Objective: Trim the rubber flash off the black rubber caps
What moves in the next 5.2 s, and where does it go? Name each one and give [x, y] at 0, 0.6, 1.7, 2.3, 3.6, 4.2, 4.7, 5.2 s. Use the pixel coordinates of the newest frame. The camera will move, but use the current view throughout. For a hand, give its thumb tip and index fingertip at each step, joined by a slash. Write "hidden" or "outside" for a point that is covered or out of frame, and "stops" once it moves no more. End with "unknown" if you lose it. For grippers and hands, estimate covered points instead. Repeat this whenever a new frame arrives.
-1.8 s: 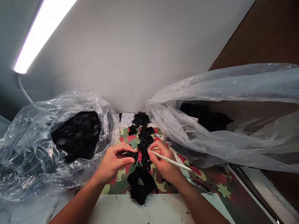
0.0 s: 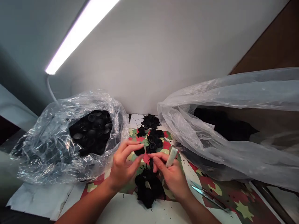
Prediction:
long white flat stick tool: [171, 158] [180, 146] [169, 152] [164, 152] [162, 155] [161, 152] [148, 170] [162, 159]
left hand: [140, 152]/[142, 146] [135, 146]/[141, 141] [142, 162]/[141, 163] [144, 162]/[143, 160] [135, 160]/[135, 163] [109, 195]/[103, 206] unknown
right hand: [154, 156]/[150, 160] [169, 142]/[160, 151] [161, 147]/[157, 153] [158, 149]/[155, 158] [155, 151]/[160, 163] [156, 150]/[162, 162] [142, 171]/[144, 172] [153, 157]/[155, 161]

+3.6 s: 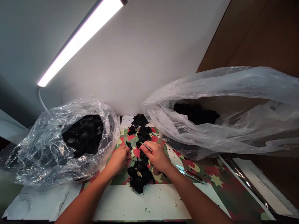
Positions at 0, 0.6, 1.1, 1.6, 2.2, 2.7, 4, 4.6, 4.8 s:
long white flat stick tool: [147, 147] [146, 145] [137, 162] [147, 150] [163, 151] [149, 169] [137, 164] [133, 164] [135, 169]
left hand: [127, 157]/[127, 159] [100, 178]/[96, 190] unknown
right hand: [141, 144]/[146, 154] [142, 144]/[148, 153] [132, 163]/[134, 165] [139, 150]/[141, 152] [156, 145]/[141, 146] [138, 154]/[136, 158] [137, 151]/[138, 152] [140, 152]/[140, 159] [137, 154]/[140, 163]

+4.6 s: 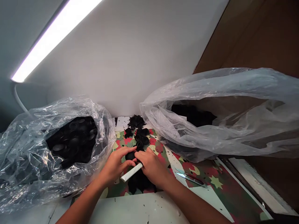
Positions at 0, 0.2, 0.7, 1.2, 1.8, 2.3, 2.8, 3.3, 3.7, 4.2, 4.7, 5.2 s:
black rubber cap: [131, 156] [130, 159] [117, 145] [130, 153] [134, 156] [131, 155] [134, 159] [132, 164] [130, 164] [123, 152] [132, 157] [135, 157]
long white flat stick tool: [132, 172] [134, 178] [125, 191] [152, 153] [158, 147] [136, 177] [138, 168] [135, 178] [140, 196] [135, 176] [152, 154] [158, 147]
left hand: [136, 162]/[138, 149] [135, 165]/[137, 158] [116, 142]/[121, 142] [137, 160]/[133, 148] [138, 162]/[134, 152] [137, 157]/[135, 150] [134, 163]/[137, 157] [133, 169]/[137, 164] [138, 170]/[136, 167] [129, 155]/[125, 148] [137, 162]/[132, 154] [137, 162]/[133, 156]
right hand: [139, 158]/[139, 166] [137, 161]/[140, 171] [130, 173]/[133, 178] [136, 152]/[137, 163] [138, 154]/[142, 163] [136, 159]/[135, 162] [139, 156]/[139, 159] [138, 160]/[138, 166] [139, 166]/[143, 176] [134, 163]/[140, 171] [136, 155]/[136, 158] [139, 153]/[139, 160]

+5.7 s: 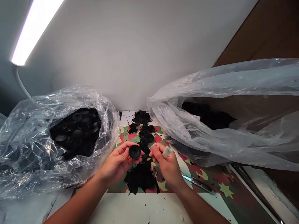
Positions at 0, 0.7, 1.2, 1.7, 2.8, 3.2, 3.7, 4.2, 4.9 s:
black rubber cap: [135, 152] [137, 151] [135, 150] [135, 152] [135, 151] [134, 151] [135, 151] [140, 151] [140, 162]
long white flat stick tool: [166, 152] [185, 164] [173, 179] [168, 180] [169, 178] [168, 180] [170, 179] [176, 186] [176, 186]
metal trimming snips: [198, 184] [198, 184] [198, 184] [198, 184] [198, 184] [198, 184] [198, 184] [204, 183] [210, 182]
left hand: [133, 149]/[137, 148] [136, 152]/[136, 150] [138, 154]/[134, 141] [142, 158]/[137, 146] [140, 156]/[136, 146] [140, 156]/[136, 145] [140, 156]/[137, 144] [138, 153]/[140, 143] [139, 167]/[142, 153]
right hand: [152, 145]/[151, 158] [170, 147]/[149, 150] [146, 158]/[147, 160] [142, 161]/[143, 166] [143, 160]/[143, 166] [144, 159]/[140, 162] [146, 157]/[144, 162] [181, 164]/[174, 165] [203, 180]/[204, 186]

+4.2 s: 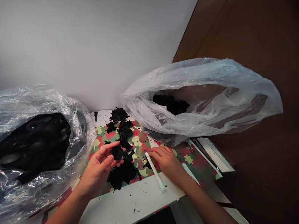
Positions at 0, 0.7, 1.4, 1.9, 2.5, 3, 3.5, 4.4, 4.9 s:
black rubber cap: [117, 152] [117, 163] [118, 166] [118, 166] [118, 164] [117, 164] [117, 165] [114, 165] [114, 163]
metal trimming snips: [174, 164] [179, 161] [131, 175] [131, 174] [128, 174] [127, 174] [127, 175] [119, 175] [119, 173]
left hand: [115, 155]/[118, 144] [116, 168]/[119, 153] [117, 171]/[122, 156] [118, 171]/[122, 156] [117, 169]/[120, 154] [116, 170]/[119, 154] [115, 171]/[119, 157] [112, 170]/[116, 154] [114, 169]/[116, 154]
right hand: [157, 153]/[152, 156] [174, 161]/[175, 166] [130, 174]/[120, 168] [130, 174]/[120, 171] [127, 172]/[119, 171] [126, 172]/[119, 171] [125, 172]/[120, 175] [122, 172]/[116, 174] [123, 171]/[116, 169]

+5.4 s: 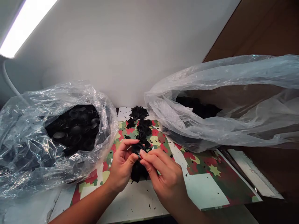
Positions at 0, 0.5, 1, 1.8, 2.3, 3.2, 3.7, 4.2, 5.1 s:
black rubber cap: [137, 150] [138, 151] [139, 151] [140, 153] [140, 153] [143, 155] [144, 156] [145, 153] [144, 157]
metal trimming snips: [143, 159] [144, 160] [145, 160] [147, 162] [146, 162] [147, 162] [178, 159] [173, 144] [155, 168]
left hand: [138, 153]/[138, 142] [138, 154]/[138, 144] [139, 156]/[137, 145] [142, 159]/[139, 147] [142, 158]/[139, 148] [145, 160]/[142, 151] [144, 162]/[142, 147] [142, 161]/[144, 145] [149, 166]/[146, 148]
right hand: [146, 157]/[138, 156] [147, 158]/[139, 158] [146, 159]/[139, 158] [148, 159]/[142, 160] [146, 160]/[140, 162] [147, 160]/[141, 163] [165, 150]/[158, 151] [171, 152]/[164, 141] [154, 166]/[142, 160]

